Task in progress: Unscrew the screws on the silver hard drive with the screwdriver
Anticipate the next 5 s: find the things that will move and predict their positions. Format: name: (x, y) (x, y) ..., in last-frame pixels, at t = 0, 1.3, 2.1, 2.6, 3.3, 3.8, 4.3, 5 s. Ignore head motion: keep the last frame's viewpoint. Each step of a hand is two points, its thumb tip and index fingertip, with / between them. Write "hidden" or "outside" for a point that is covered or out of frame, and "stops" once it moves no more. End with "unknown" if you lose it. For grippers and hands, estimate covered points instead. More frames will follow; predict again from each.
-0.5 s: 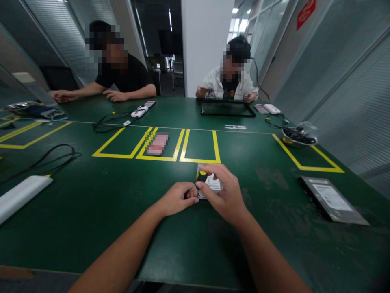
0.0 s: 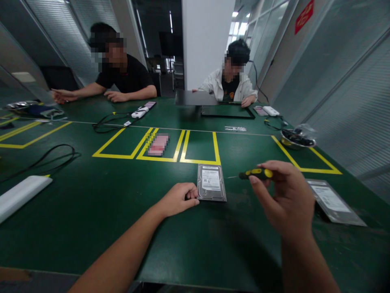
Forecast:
left hand: (198, 202)/(196, 200) (197, 203)/(190, 202) (197, 202)/(191, 202) (197, 202)/(191, 202) (197, 202)/(191, 201) (199, 193)/(201, 188) (201, 196)/(206, 193) (197, 195)/(200, 194)
right hand: (253, 179)/(260, 167) (271, 189)/(270, 187) (309, 194)/(301, 194) (309, 193)/(301, 192) (269, 177)/(270, 182) (209, 189)/(210, 198) (205, 189)/(205, 199) (207, 195)/(205, 200)

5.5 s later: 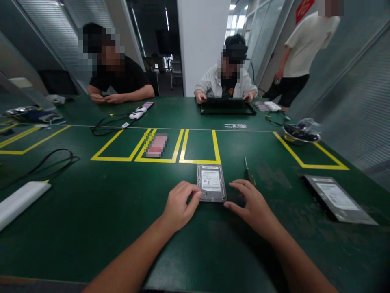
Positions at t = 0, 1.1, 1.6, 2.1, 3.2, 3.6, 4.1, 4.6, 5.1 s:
left hand: (198, 193)/(200, 196) (208, 188)/(208, 191) (208, 189)/(211, 191) (213, 194)/(212, 197) (218, 198)/(217, 200) (219, 199)/(219, 201) (220, 200)/(219, 202) (219, 200)/(218, 200) (216, 201)/(217, 202)
right hand: (227, 201)/(228, 184) (223, 202)/(216, 190) (220, 202)/(214, 190) (220, 202)/(213, 190) (221, 202)/(214, 190) (222, 202)/(214, 189) (223, 203)/(214, 190) (239, 185)/(237, 178) (248, 181)/(249, 172)

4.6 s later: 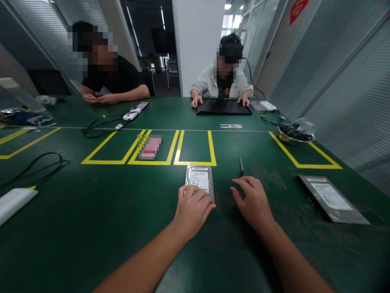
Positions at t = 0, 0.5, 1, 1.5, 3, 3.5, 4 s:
black and yellow screwdriver: (243, 173) (244, 175) (258, 169) (241, 173) (227, 186) (226, 184) (224, 186)
right hand: (234, 188)/(232, 180) (243, 183)/(244, 173) (266, 166)/(263, 163) (243, 173)/(253, 154) (232, 184)/(230, 174) (228, 183)/(228, 173) (226, 190)/(225, 176)

